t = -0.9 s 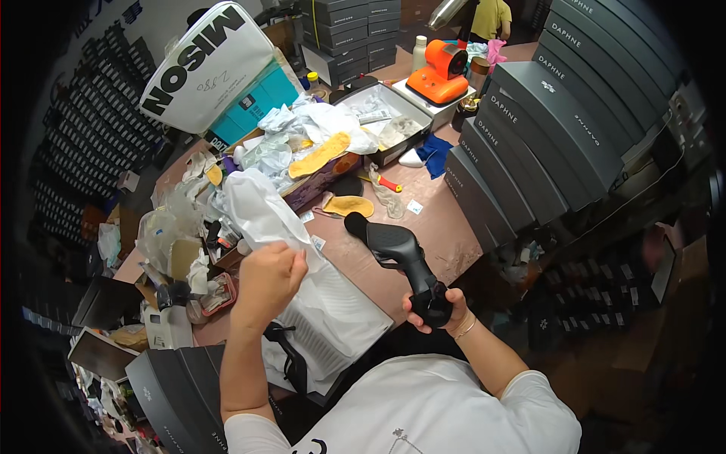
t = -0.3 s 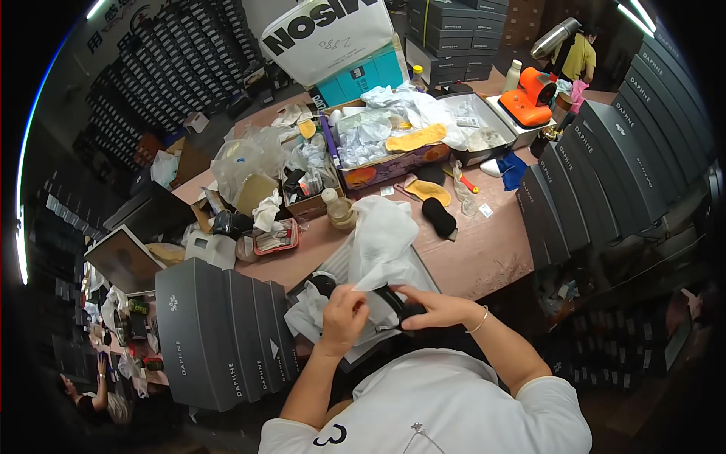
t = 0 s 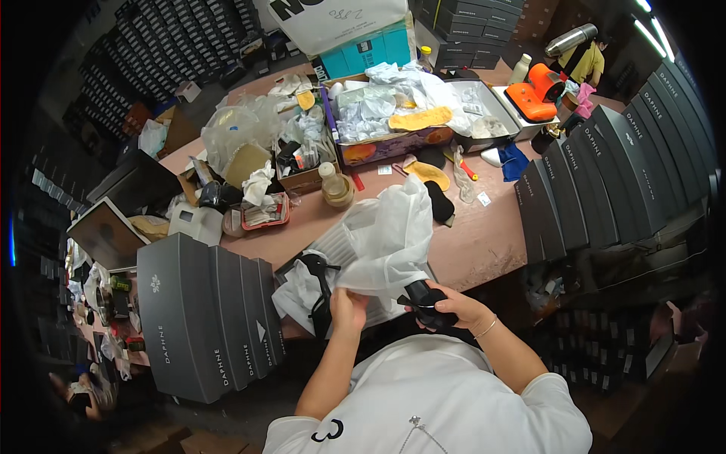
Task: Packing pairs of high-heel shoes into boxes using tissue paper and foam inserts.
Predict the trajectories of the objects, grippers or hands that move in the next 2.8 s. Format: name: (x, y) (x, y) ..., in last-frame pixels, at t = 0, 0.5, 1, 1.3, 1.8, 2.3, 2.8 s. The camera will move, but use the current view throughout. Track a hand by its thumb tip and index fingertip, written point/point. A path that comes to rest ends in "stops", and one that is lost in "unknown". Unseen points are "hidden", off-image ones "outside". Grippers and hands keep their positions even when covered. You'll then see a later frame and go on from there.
black high-heel shoe: (420, 297) (441, 293) (421, 258) (420, 242) (404, 234) (482, 274) (494, 268)
translucent white shoe bag: (388, 241) (416, 239) (428, 256) (429, 260) (396, 231) (471, 275) (483, 269)
white tissue paper sheet: (374, 244) (374, 244) (374, 244) (374, 244) (377, 255) (379, 262) (383, 259)
left hand: (344, 279)/(348, 272) (412, 250)/(412, 244) (463, 333)/(473, 320) (435, 330)/(427, 286) (412, 283)/(393, 259) (388, 271)/(390, 264) (390, 257)/(392, 252)
right hand: (437, 306)/(412, 288) (487, 310)/(433, 293) (427, 263)/(423, 242) (404, 266)/(425, 228) (467, 267)/(433, 255) (483, 269)/(478, 260) (491, 267)/(486, 255)

